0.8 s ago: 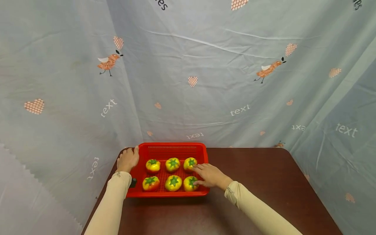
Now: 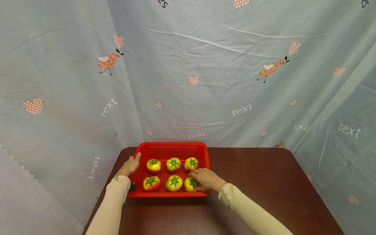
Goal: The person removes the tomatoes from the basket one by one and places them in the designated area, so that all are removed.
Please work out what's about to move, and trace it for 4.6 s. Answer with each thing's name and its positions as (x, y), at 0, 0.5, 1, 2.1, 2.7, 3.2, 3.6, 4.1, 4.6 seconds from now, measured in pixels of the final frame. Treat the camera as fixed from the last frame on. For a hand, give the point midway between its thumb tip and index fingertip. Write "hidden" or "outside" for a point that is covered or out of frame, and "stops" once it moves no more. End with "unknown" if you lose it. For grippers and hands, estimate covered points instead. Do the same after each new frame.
yellow-red tomato: (192, 185) (192, 185) (190, 184) (190, 182) (190, 171) (194, 163) (203, 152) (221, 145) (225, 156)
right hand: (184, 182) (183, 183) (182, 183) (182, 179) (182, 169) (186, 162) (194, 151) (212, 145) (217, 155)

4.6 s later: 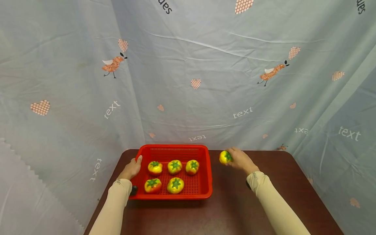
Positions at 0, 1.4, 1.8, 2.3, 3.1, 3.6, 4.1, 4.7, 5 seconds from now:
yellow-red tomato: (226, 158) (223, 171) (223, 173) stops
right hand: (218, 157) (215, 171) (215, 172) (215, 174) (214, 173) (213, 171) (207, 159) (192, 155) (186, 157)

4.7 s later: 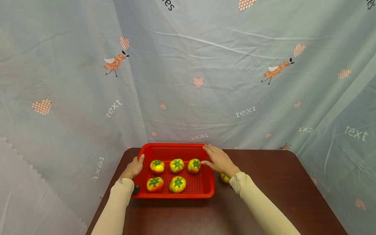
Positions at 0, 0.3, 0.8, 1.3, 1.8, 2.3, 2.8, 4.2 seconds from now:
yellow-red tomato: (178, 184) (178, 184) (178, 184) (178, 184) (178, 184) (177, 185) (177, 185) (176, 175)
right hand: (194, 155) (188, 156) (180, 163) (174, 172) (171, 179) (165, 184) (168, 182) (166, 172)

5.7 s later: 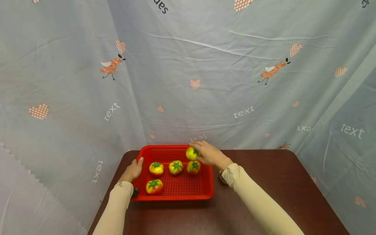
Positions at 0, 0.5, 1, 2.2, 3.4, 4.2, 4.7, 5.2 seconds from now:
yellow-red tomato: (193, 153) (205, 151) (216, 148) (247, 152) (249, 169) (247, 173) stops
right hand: (184, 152) (195, 148) (206, 145) (238, 149) (239, 166) (237, 171) stops

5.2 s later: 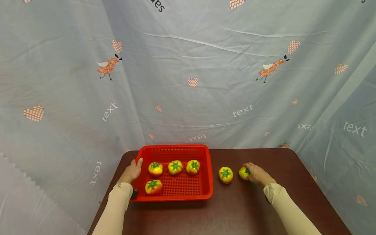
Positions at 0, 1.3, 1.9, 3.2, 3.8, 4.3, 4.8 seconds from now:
right hand: (235, 171) (235, 168) (229, 156) (198, 151) (185, 154) (176, 159) (169, 163)

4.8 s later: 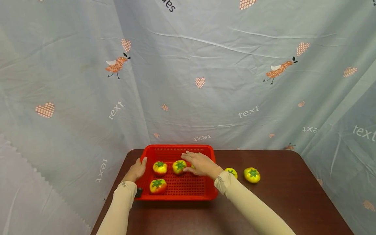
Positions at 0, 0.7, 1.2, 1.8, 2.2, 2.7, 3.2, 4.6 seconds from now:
yellow-red tomato: (158, 187) (158, 187) (158, 187) (158, 187) (158, 187) (157, 187) (154, 189) (160, 172)
right hand: (175, 163) (163, 168) (157, 174) (154, 178) (154, 180) (151, 185) (149, 187) (154, 170)

